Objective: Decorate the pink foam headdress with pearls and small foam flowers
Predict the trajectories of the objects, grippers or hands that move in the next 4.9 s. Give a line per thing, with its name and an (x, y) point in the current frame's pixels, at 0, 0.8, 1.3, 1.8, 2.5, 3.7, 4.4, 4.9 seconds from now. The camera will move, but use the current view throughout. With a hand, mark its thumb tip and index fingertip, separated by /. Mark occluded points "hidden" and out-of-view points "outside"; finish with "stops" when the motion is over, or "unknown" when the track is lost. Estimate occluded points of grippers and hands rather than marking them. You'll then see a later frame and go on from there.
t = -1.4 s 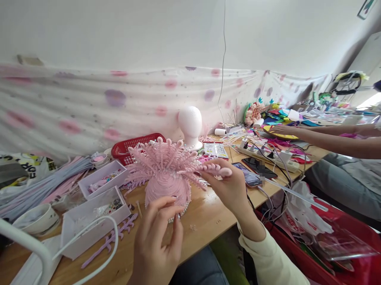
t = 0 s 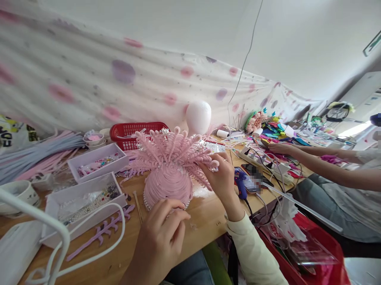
pink looped pipe-cleaner branch with pearls: (202, 162) (206, 159) (210, 160) (208, 162) (201, 163) (206, 159) (202, 157) (202, 158)
wooden stick with white tip: (139, 209) (139, 209) (139, 209) (139, 209) (139, 209) (179, 205) (183, 204) (180, 199)
left hand: (175, 214)/(187, 221) (182, 177)/(185, 167) (183, 179)/(188, 177) (182, 183)/(186, 176) (143, 218)/(135, 239) (181, 199)/(180, 202) (191, 197)/(184, 199) (189, 194)/(182, 194)
right hand: (199, 160)/(204, 166) (201, 159)/(206, 163) (212, 158)/(215, 163) (209, 162)/(214, 161) (200, 163)/(204, 162) (202, 161)/(205, 158) (204, 160)/(209, 157) (206, 161)/(208, 159)

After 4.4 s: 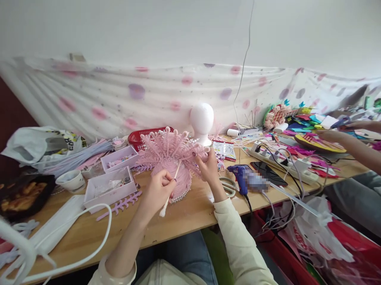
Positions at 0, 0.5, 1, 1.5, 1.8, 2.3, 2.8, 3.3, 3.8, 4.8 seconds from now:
wooden stick with white tip: (171, 188) (171, 184) (168, 182) (172, 183) (183, 180) (195, 181) (203, 178) (209, 180) (205, 180) (209, 178)
left hand: (177, 182)/(171, 183) (174, 179)/(169, 179) (171, 177)/(168, 177) (177, 175)/(173, 178) (184, 173)/(182, 180) (188, 169)/(186, 177) (180, 168)/(183, 163) (187, 154)/(187, 150) (198, 153)/(204, 148) (197, 150)/(200, 147)
right hand: (196, 154)/(201, 152) (197, 155)/(199, 154) (196, 156)/(198, 157) (200, 154)/(204, 152) (205, 158)/(211, 155) (192, 174)/(185, 171) (195, 167)/(194, 165) (197, 167)/(196, 164) (195, 167)/(193, 163) (197, 165)/(197, 161)

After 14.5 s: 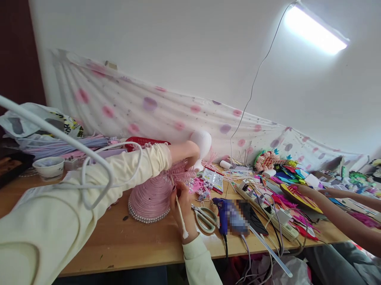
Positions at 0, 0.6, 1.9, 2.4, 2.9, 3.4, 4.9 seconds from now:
wooden stick with white tip: (180, 211) (182, 204) stops
left hand: (202, 162)/(203, 155) (160, 185)/(166, 179) (161, 188)/(166, 181) stops

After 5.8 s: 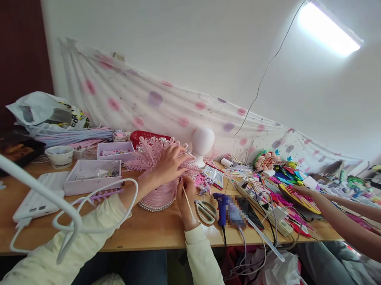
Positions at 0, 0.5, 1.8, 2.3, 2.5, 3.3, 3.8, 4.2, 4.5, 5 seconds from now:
wooden stick with white tip: (187, 199) (191, 199) (193, 202) (192, 180) (189, 183) stops
left hand: (185, 167)/(190, 161) (191, 163)/(191, 165) (191, 162)/(190, 164) (192, 161)/(192, 163) (185, 164)/(188, 166) (171, 177)/(171, 170) stops
right hand: (182, 182)/(181, 177) (185, 187)/(184, 182) (192, 189)/(185, 189) (198, 165)/(197, 163) (197, 170)/(197, 164) stops

